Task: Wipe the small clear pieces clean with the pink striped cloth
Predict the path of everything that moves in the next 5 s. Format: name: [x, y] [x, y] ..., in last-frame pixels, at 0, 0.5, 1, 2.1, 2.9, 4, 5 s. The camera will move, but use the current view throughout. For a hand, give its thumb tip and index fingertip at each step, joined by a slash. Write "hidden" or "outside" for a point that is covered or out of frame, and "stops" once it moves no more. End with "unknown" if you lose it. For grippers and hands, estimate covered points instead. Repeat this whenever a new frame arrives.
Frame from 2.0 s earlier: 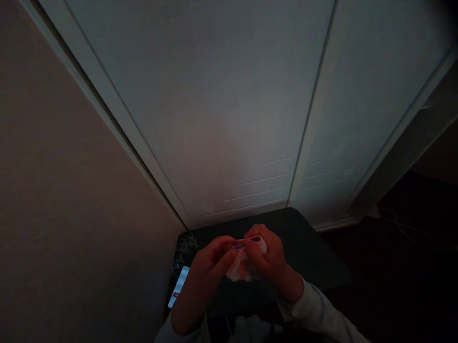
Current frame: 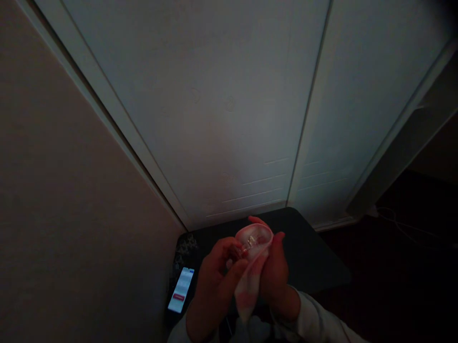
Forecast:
pink and white striped cloth: [251, 268] [254, 259] [256, 248] [250, 260] [244, 267] [245, 294] [244, 291]
small clear glass piece: [247, 246] [256, 238] [255, 237] [250, 245] [244, 242] [227, 263] [223, 250]
left hand: [244, 259]/[243, 251] [253, 259]/[256, 249] [247, 257]/[252, 246] [240, 254]/[243, 241] [233, 253]/[238, 242] [227, 264]/[234, 250] [226, 255]/[224, 241]
right hand: [281, 230]/[251, 220] [276, 223]/[247, 219] [279, 226]/[244, 219] [269, 232]/[239, 227] [253, 249]/[231, 229] [233, 274]/[220, 279] [224, 265]/[216, 259]

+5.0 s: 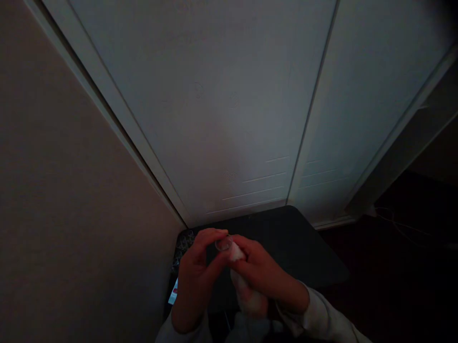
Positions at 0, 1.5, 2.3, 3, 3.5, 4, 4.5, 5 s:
pink and white striped cloth: [245, 285] [248, 276] [248, 251] [261, 282] [256, 278] [248, 271] [253, 278] [269, 284]
small clear glass piece: [224, 245] [230, 246] [239, 248] [239, 262] [236, 258] [225, 253] [235, 261] [252, 266]
left hand: [227, 250]/[225, 237] [229, 255]/[229, 243] [239, 257]/[241, 245] [240, 265]/[246, 253] [239, 260]/[243, 249] [231, 252]/[227, 243] [245, 263]/[239, 252] [263, 270]/[257, 263]
right hand: [225, 260]/[217, 254] [247, 230]/[227, 236] [252, 232]/[239, 220] [240, 231]/[238, 251] [243, 234]/[239, 252] [235, 264]/[237, 264] [242, 268]/[243, 267] [254, 274]/[256, 273]

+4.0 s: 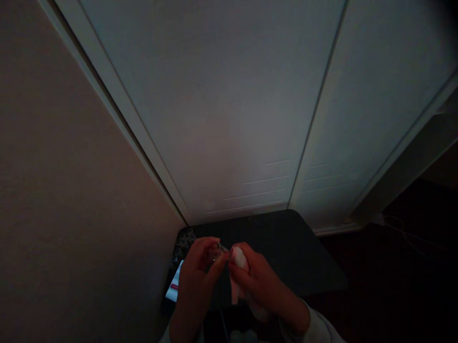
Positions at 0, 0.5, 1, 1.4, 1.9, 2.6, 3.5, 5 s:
pink and white striped cloth: [240, 272] [244, 279] [260, 286] [268, 291] [250, 284] [174, 240] [165, 270] [166, 279]
small clear glass piece: [218, 252] [228, 261] [244, 268] [250, 270] [234, 265] [177, 215] [155, 249] [167, 253]
left hand: [224, 253]/[220, 244] [237, 264]/[231, 253] [254, 272]/[248, 265] [261, 273]/[254, 263] [244, 267]/[237, 260] [179, 223]/[177, 212] [159, 256]/[157, 247] [164, 261]/[169, 255]
right hand: [228, 265]/[230, 264] [234, 269]/[236, 268] [245, 276]/[248, 275] [254, 281]/[254, 276] [238, 273]/[237, 271] [174, 224]/[177, 225] [158, 260]/[161, 259] [164, 263]/[169, 257]

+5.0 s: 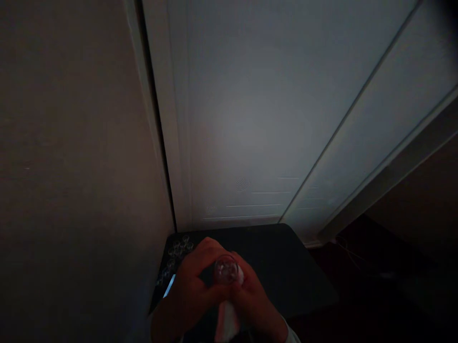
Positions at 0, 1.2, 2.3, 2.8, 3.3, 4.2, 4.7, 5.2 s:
pink and white striped cloth: [228, 310] [229, 333] [238, 328] [236, 313] [250, 283] [247, 293] [249, 300] [253, 306]
small clear glass piece: [226, 270] [228, 285] [238, 287] [234, 266] [239, 273] [237, 285] [238, 279] [240, 284]
left hand: [242, 282]/[236, 272] [239, 293]/[235, 286] [244, 295]/[250, 270] [232, 274]/[236, 262] [240, 280]/[246, 264] [242, 290]/[249, 276] [241, 292]/[241, 265] [242, 300]/[238, 279]
right hand: [224, 285]/[215, 274] [222, 298]/[218, 300] [229, 265]/[226, 266] [234, 265]/[224, 265] [272, 257]/[253, 240] [256, 264]/[246, 247] [257, 268]/[247, 266] [256, 269]/[253, 274]

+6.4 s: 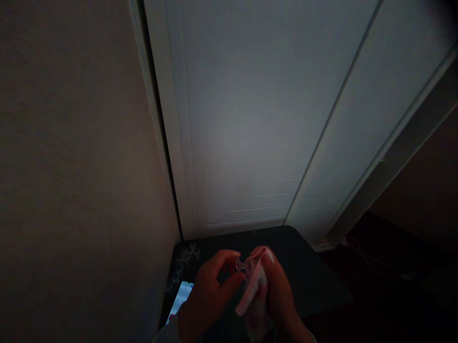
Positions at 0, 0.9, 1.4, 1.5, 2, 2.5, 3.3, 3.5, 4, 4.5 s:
pink and white striped cloth: [255, 288] [252, 288] [252, 288] [252, 287] [255, 287] [254, 289] [246, 278] [245, 283] [242, 278] [240, 280]
small clear glass piece: [243, 267] [242, 266] [239, 266] [240, 266] [244, 268] [244, 269] [237, 262] [236, 261] [233, 260] [233, 258]
left hand: [240, 272]/[240, 257] [241, 269]/[240, 260] [240, 269]/[240, 264] [241, 270]/[240, 263] [247, 283]/[244, 269] [248, 284]/[244, 269] [240, 274]/[238, 255] [240, 273]/[237, 257] [234, 267]/[233, 254] [231, 261]/[232, 253]
right hand: [263, 252]/[253, 261] [258, 257]/[250, 262] [259, 253]/[249, 265] [259, 251]/[251, 265] [258, 249]/[250, 262] [261, 249]/[252, 262] [250, 246]/[247, 258] [248, 249]/[246, 258] [242, 254]/[241, 260] [242, 258]/[241, 259]

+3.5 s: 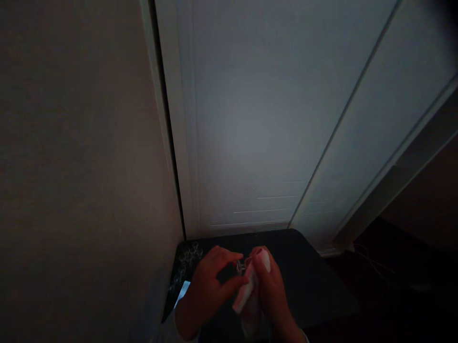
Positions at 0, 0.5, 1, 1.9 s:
left hand: [246, 279]/[243, 261] [239, 272]/[238, 259] [237, 265]/[237, 257] [238, 267]/[239, 258]
right hand: [254, 254]/[251, 263] [248, 259]/[247, 265] [248, 263]/[247, 264] [247, 256]/[248, 268]

